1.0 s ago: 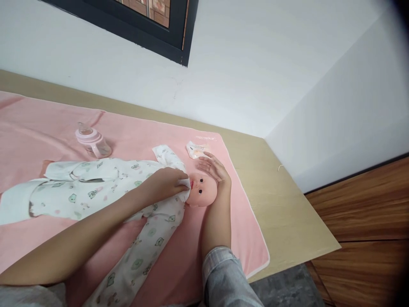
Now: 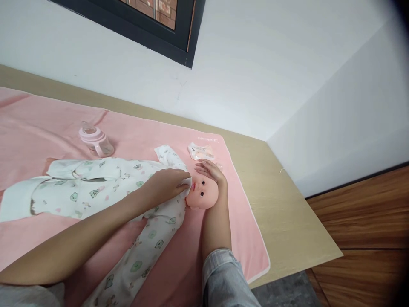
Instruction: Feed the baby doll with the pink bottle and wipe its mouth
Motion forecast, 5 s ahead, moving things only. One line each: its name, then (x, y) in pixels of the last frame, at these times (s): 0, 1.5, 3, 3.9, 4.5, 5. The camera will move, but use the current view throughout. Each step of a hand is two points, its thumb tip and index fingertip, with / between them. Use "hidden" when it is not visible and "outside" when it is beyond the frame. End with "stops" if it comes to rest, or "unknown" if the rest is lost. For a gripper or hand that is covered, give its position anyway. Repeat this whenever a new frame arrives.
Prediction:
white tissue wipe: (187, 184) (191, 184) hidden (192, 179) (192, 181) (191, 166)
left hand: (183, 183)/(178, 187) (183, 182)/(194, 187) unknown

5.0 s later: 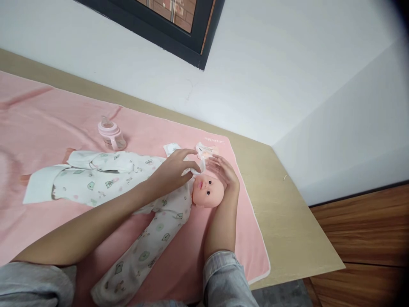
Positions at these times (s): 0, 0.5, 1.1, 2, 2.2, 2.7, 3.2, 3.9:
white tissue wipe: (199, 165) (187, 154) (216, 142) (209, 150) (209, 150) (209, 150) (209, 150) hidden
pink baby bottle: (112, 136) (112, 136) (112, 136) (110, 134) (111, 134) (112, 133) (122, 120) (200, 166)
left hand: (189, 171)/(198, 174) (180, 155)/(188, 155) (84, 104)/(87, 97) (110, 141)/(110, 120) (115, 141)/(114, 123) (115, 140)/(110, 124) (131, 127)/(122, 105) (189, 185)/(198, 154)
right hand: (217, 159)/(214, 157) (195, 167)/(186, 162) (216, 149)/(219, 140) (229, 155)/(225, 151) (229, 160)/(230, 155) (219, 170)/(231, 162) (226, 165)/(237, 160) (204, 168)/(221, 138)

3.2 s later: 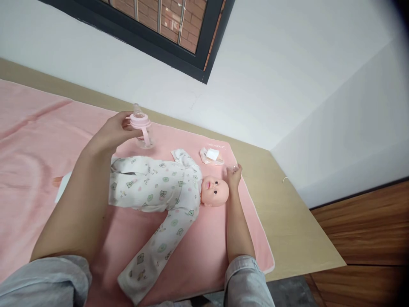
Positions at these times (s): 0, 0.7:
pink baby bottle: (142, 129) (211, 165)
left hand: (151, 134)/(141, 116) (202, 182)/(209, 156)
right hand: (229, 167)/(238, 163) (217, 165)/(228, 141)

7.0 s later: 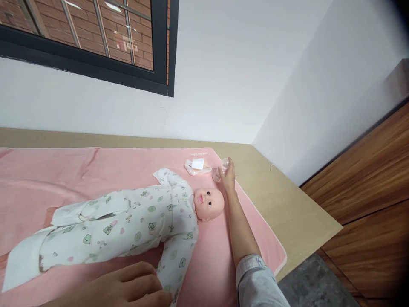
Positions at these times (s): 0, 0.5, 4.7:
pink baby bottle: (221, 169) (219, 158) (100, 180)
right hand: (220, 168)/(229, 158) (217, 157)/(232, 144) (224, 172)/(225, 170)

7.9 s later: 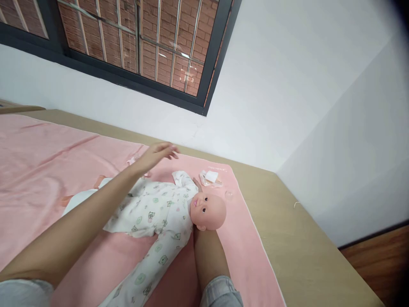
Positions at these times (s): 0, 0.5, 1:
pink baby bottle: (135, 164) (136, 164) (144, 161)
left hand: (178, 148)/(180, 160) (142, 169)/(130, 157) (150, 162)/(142, 155)

